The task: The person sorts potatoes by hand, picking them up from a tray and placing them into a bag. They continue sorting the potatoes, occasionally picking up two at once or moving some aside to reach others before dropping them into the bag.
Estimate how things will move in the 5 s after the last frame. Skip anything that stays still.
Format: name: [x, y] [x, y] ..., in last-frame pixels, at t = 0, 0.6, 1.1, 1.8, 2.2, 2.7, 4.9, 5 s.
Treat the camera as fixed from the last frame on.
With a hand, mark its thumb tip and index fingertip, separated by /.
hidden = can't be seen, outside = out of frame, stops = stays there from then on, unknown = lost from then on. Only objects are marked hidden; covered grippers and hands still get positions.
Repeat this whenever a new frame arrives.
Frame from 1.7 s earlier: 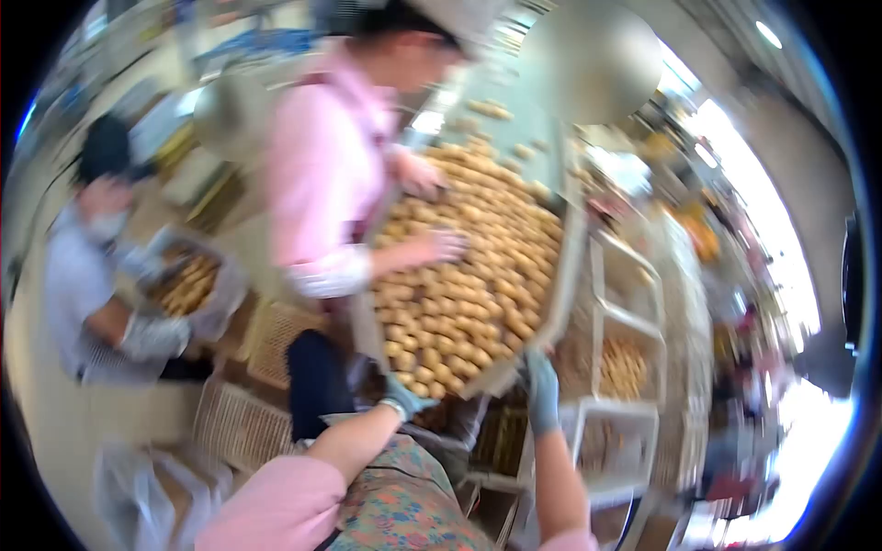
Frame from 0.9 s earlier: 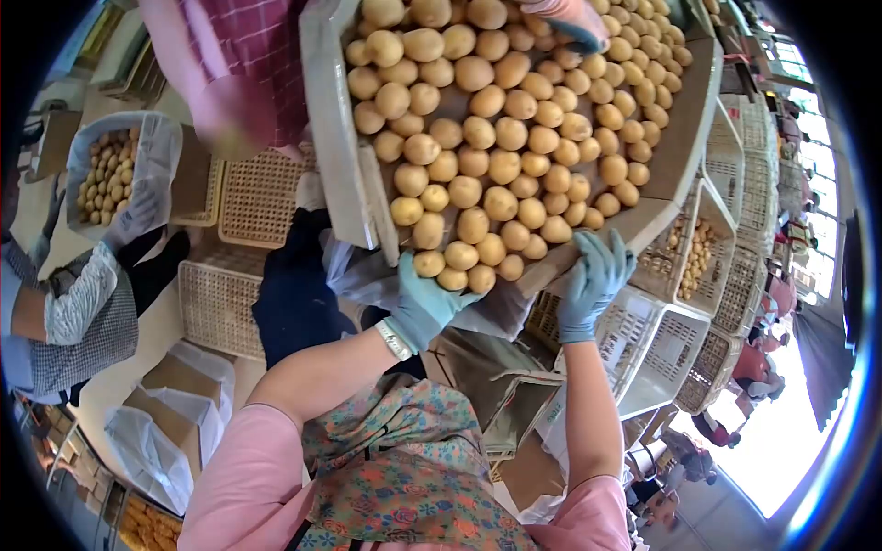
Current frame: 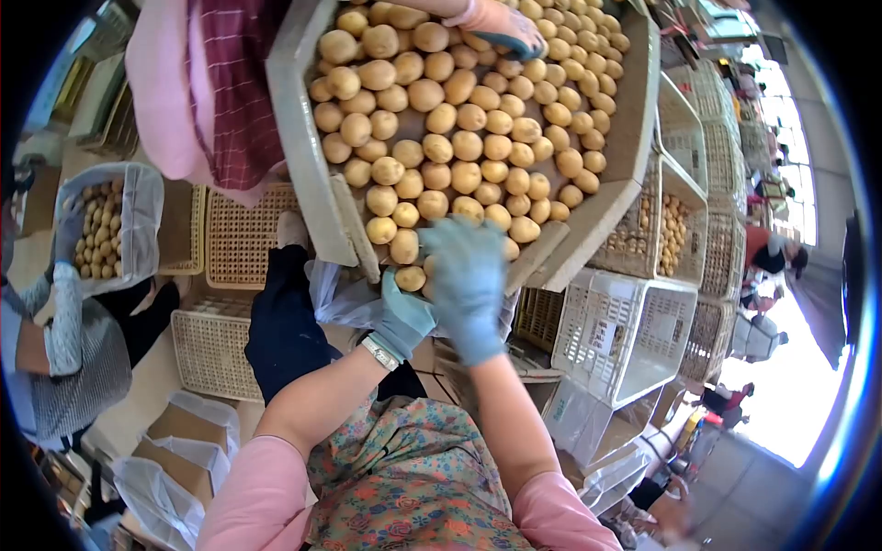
round yellow potato: hidden hidden [441, 240] [440, 250] [506, 377] hidden hidden hidden
left hand: [395, 270]/[425, 251] [398, 255]/[441, 246] [401, 253]/[439, 243] [402, 261]/[437, 246] [401, 251]/[442, 244] [406, 264]/[407, 247] [394, 261]/[424, 248] [404, 274]/[422, 258]
right hand: [444, 261]/[439, 233] [476, 216]/[496, 197] [501, 201]/[511, 188] [428, 261]/[451, 225] [522, 369]/[501, 362] [396, 217]/[400, 181] [476, 243]/[486, 203] [392, 227]/[394, 183]

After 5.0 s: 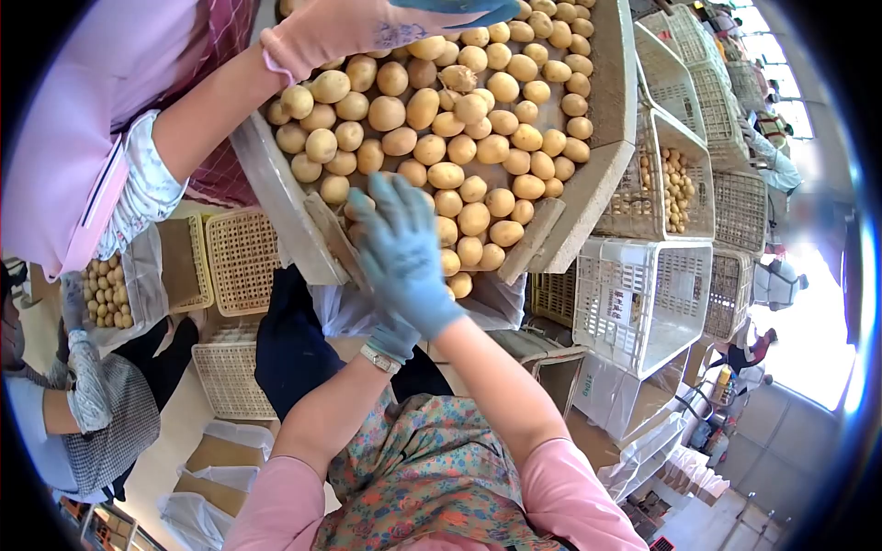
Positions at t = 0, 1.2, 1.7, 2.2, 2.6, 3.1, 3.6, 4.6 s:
round yellow potato: hidden hidden hidden hidden [432, 280] [428, 273] [465, 273] [487, 332]
left hand: [401, 278]/[418, 258] [380, 259]/[422, 238] [380, 259]/[421, 239] [380, 259]/[421, 240] [379, 263]/[411, 250] [377, 263]/[409, 248] [380, 267]/[417, 247] [397, 262]/[424, 245]
right hand: [374, 239]/[364, 196] [519, 262]/[522, 228] [520, 254]/[519, 226] [519, 253]/[522, 227] [433, 281]/[439, 242] [441, 280]/[450, 244] [479, 275]/[466, 244] [490, 349]/[486, 297]

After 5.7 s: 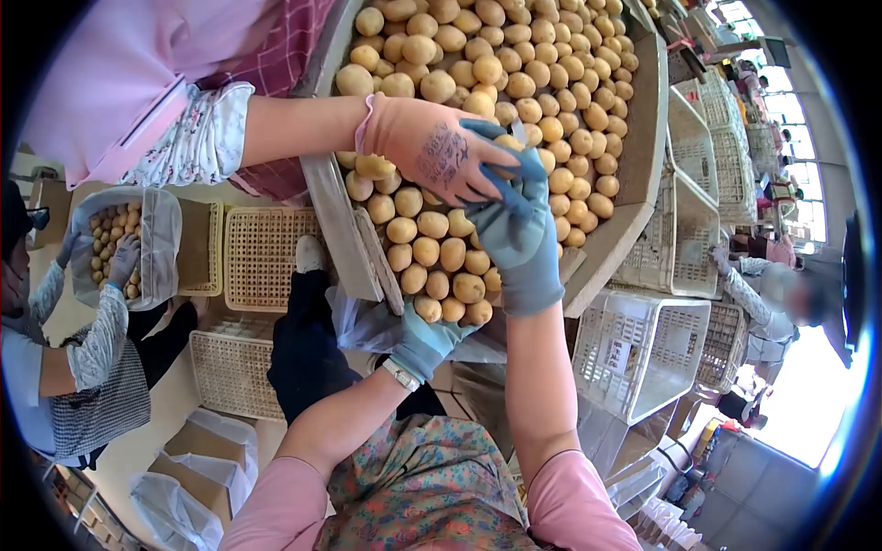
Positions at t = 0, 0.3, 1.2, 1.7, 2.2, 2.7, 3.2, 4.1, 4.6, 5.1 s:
oval yellow potato: [469, 288] [469, 288] [467, 297] [466, 305] [463, 323] [453, 319] [454, 319] [456, 324] [451, 321] [451, 312]
left hand: [416, 279]/[456, 268] [416, 276]/[455, 267] [431, 305]/[457, 288] [421, 294]/[451, 281] [418, 298]/[440, 301] [436, 301]/[436, 288] [446, 327]/[439, 294] [440, 334]/[429, 302] [446, 277]/[447, 260] [453, 307]/[455, 279]
right hand: [522, 174]/[501, 144] [561, 198]/[524, 166] [433, 256]/[423, 236] [466, 332]/[463, 274] [474, 338]/[461, 298] [463, 333]/[460, 303] [469, 336]/[463, 301] [468, 347]/[461, 310] [467, 333]/[455, 301] [481, 310]/[458, 283]

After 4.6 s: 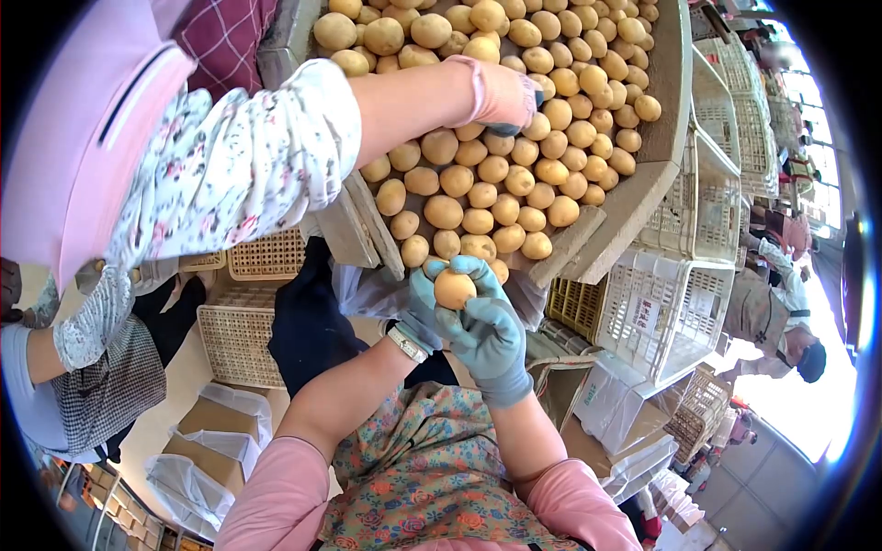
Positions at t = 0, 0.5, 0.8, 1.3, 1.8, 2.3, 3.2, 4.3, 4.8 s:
oval yellow potato: [455, 289] [453, 280] [457, 282] [564, 313] [650, 415] [539, 329] [503, 330] [521, 364] hidden
left hand: [450, 237]/[451, 219] [458, 271]/[461, 240] [459, 270]/[467, 240] [448, 257]/[466, 233] [432, 237]/[472, 227] [463, 259]/[477, 242] [434, 250]/[476, 247] [428, 244]/[470, 231] [433, 211]/[457, 202]
right hand: [473, 303]/[459, 266] [487, 277]/[462, 246] [482, 292]/[458, 256] [592, 309]/[576, 291] [658, 407]/[651, 401] [570, 308]/[542, 301] [519, 333]/[500, 304] [538, 339]/[525, 345] [466, 303]/[465, 284]

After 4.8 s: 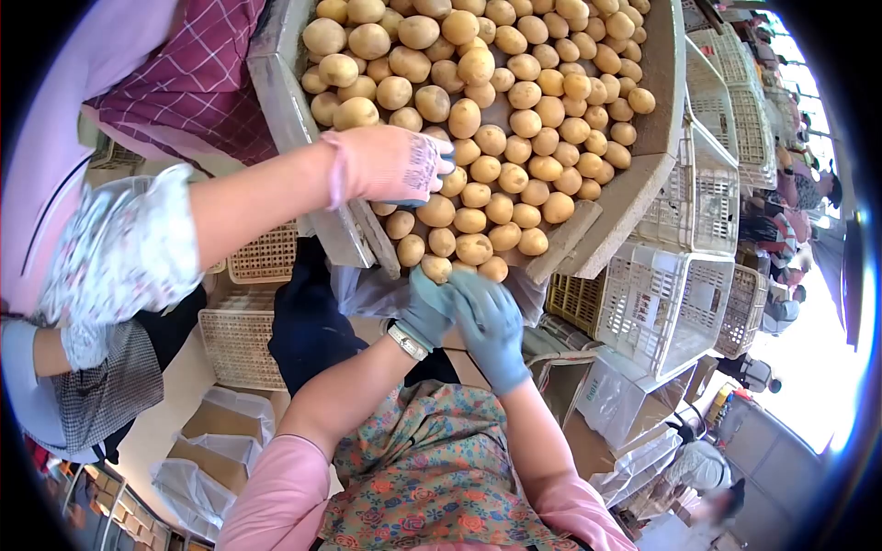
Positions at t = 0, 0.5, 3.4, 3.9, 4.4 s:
left hand: [428, 209]/[452, 199] [408, 234]/[426, 214] [428, 113]/[471, 95] [443, 270]/[439, 254] [405, 268]/[434, 262]
right hand: [462, 299]/[461, 280] [485, 258]/[492, 226] [490, 228]/[477, 193] [411, 277]/[404, 245] [481, 277]/[441, 257]

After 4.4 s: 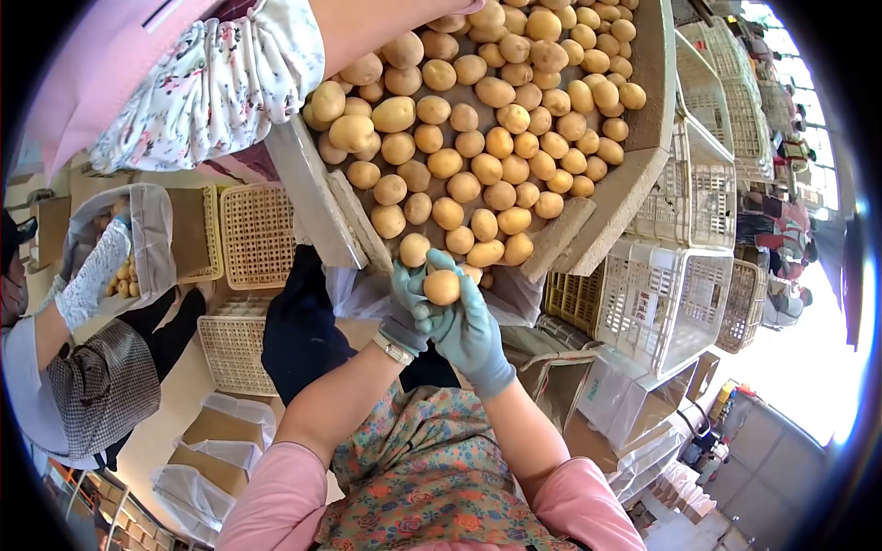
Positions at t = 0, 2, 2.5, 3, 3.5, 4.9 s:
left hand: [398, 271]/[427, 263] [405, 258]/[432, 243] [408, 255]/[436, 237] [403, 249]/[437, 236] [406, 250]/[440, 238] [407, 244]/[445, 233]
right hand: [473, 277]/[433, 258] [461, 261]/[474, 220] [451, 257]/[460, 220] [439, 165]/[454, 150] [424, 179]/[432, 154] [597, 327]/[618, 308]

